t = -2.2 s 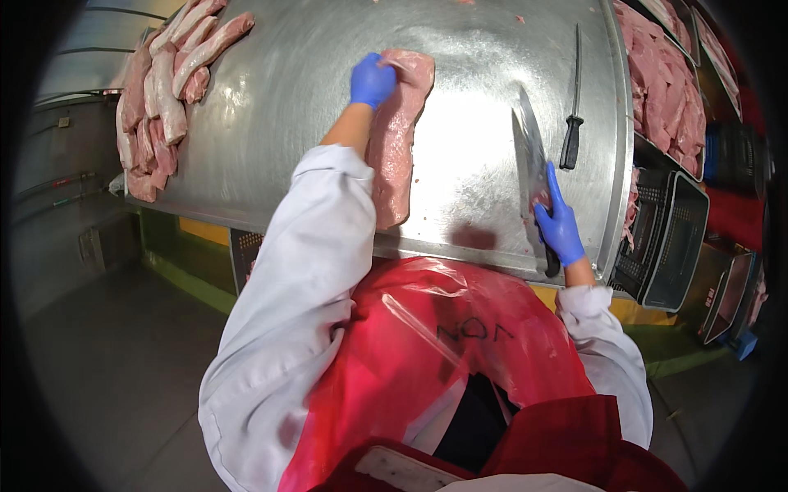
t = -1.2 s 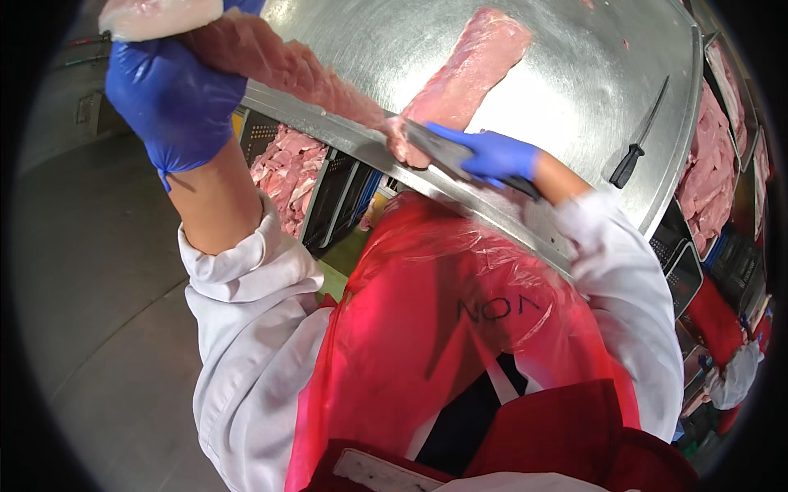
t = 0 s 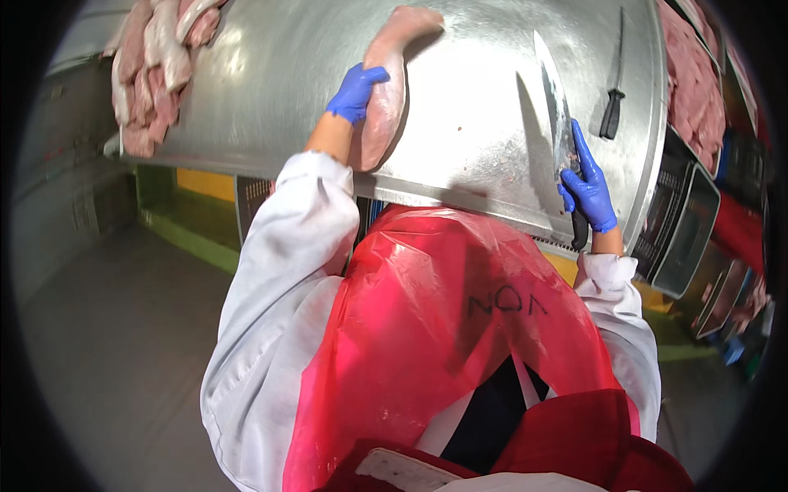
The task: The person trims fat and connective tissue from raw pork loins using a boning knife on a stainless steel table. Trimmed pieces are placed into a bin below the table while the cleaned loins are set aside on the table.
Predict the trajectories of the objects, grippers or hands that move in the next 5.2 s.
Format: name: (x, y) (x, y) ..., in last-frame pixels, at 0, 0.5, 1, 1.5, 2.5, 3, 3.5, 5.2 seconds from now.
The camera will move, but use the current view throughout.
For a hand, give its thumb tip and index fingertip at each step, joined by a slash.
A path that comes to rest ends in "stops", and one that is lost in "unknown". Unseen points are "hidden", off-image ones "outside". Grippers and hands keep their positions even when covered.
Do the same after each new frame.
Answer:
large black-handled knife: (564, 141) (577, 215) (598, 206) (587, 114) (541, 119) (515, 66) (514, 92) (412, 74)
pork loin: (385, 86) (468, 62) (479, 61) (479, 60) (475, 57) (481, 55) (485, 47) (450, 50)
thin fat strip: hidden hidden hidden hidden hidden (511, 34) (500, 16) hidden
left hand: (386, 74)/(385, 65) (471, 106)/(469, 87) (544, 74)/(540, 72) (525, 67)/(523, 61) (519, 41)/(509, 40) (520, 21)/(513, 24) outside unknown
right hand: (562, 170)/(573, 124) (563, 233)/(593, 207) (586, 224)/(611, 197) (580, 123)/(598, 95) (537, 114)/(537, 74) (520, 78)/(518, 37) (512, 89)/(505, 50) (421, 96)/(412, 58)

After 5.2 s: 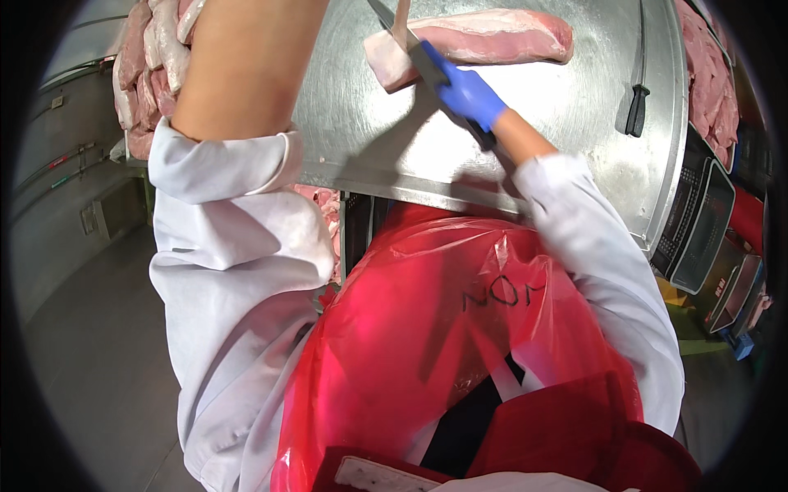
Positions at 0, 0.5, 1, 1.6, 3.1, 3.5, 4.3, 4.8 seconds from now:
large black-handled knife: (431, 68) (405, 84) (411, 96) (547, 91) (580, 79) (529, 68) (518, 89) (514, 57)
pork loin: (470, 42) (470, 42) (470, 42) (466, 66) (473, 63) (458, 64) (436, 68) (445, 65)
long fatty meat strip: hidden hidden hidden hidden hidden hidden (499, 7) (523, 10)
right hand: (442, 91)/(431, 50) (410, 98)/(403, 54) (425, 118)/(406, 76) (545, 95)/(565, 66) (570, 87)/(590, 63) (527, 75)/(540, 44) (522, 83)/(520, 42) (513, 60)/(506, 26)

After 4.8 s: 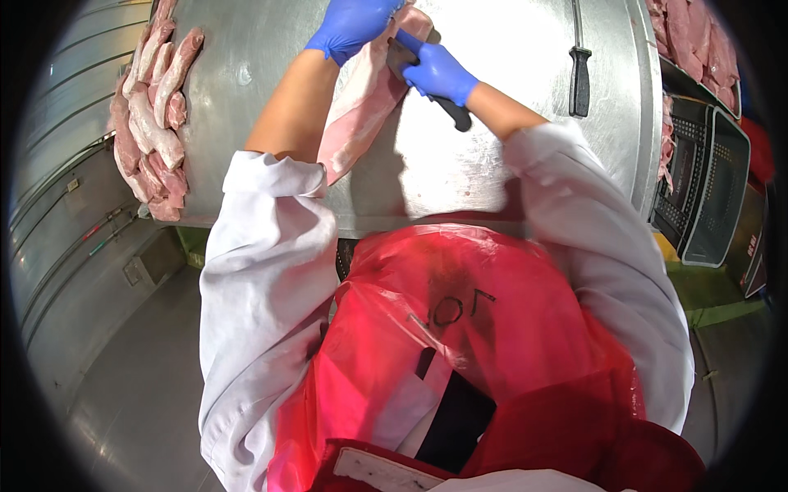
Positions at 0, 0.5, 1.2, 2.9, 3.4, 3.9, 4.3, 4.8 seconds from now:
large black-handled knife: (416, 74) (403, 111) (361, 120) (337, 183) (474, 97) (428, 47) (408, 95) (429, 66)
pork loin: (369, 96) (365, 94) (371, 91) (371, 91) (380, 83) (359, 102) (346, 103) (354, 107)
long fatty meat strip: (392, 27) (338, 49) (289, 88) (252, 320) hidden hidden hidden hidden
left hand: outside/(385, 10) outside/(318, 2) (219, 31)/(233, 31) (213, 370)/(211, 357) (363, 26)/(359, 12) (380, 23)/(373, 28) (362, 5)/(359, 11) (356, 34)/(349, 32)
right hand: (413, 79)/(399, 42) (410, 120)/(388, 83) (366, 126)/(341, 94) (362, 193)/(325, 167) (469, 113)/(493, 72) (421, 66)/(444, 26) (409, 117)/(417, 70) (424, 83)/(441, 40)

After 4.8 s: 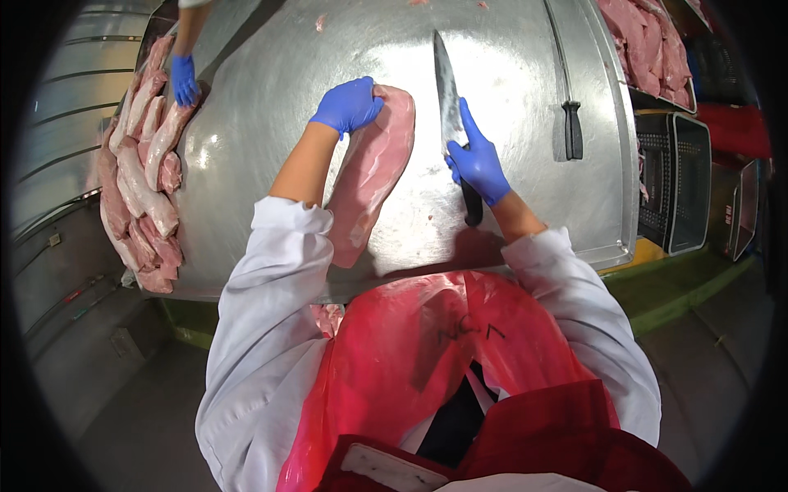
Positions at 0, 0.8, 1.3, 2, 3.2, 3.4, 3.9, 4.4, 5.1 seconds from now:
large black-handled knife: (454, 129) (409, 159) (410, 202) (391, 262) (536, 244) (576, 219) (611, 246) (621, 229) (501, 170)
pork loin: (373, 170) (363, 172) (368, 167) (382, 144) (382, 144) (370, 150) (338, 165) hidden hidden
short meat trimming strip: hidden (377, 86) (360, 98) (233, 235) hidden hidden hidden hidden hidden
cut pork loin half: hidden hidden hidden hidden (366, 179) outside (691, 45) (691, 45) hidden
left hand: (379, 97)/(369, 94) (380, 84)/(371, 77) (358, 91)/(357, 90) (194, 254)/(168, 216) (342, 174)/(373, 148) outside (372, 164)/(341, 148) unknown
right hand: (452, 146)/(462, 105) (401, 156)/(392, 118) (418, 213)/(397, 170) (406, 267)/(370, 244) (540, 273)/(547, 237) (580, 252)/(590, 214) (607, 269)/(622, 239) (614, 251)/(631, 222) (515, 204)/(512, 163)

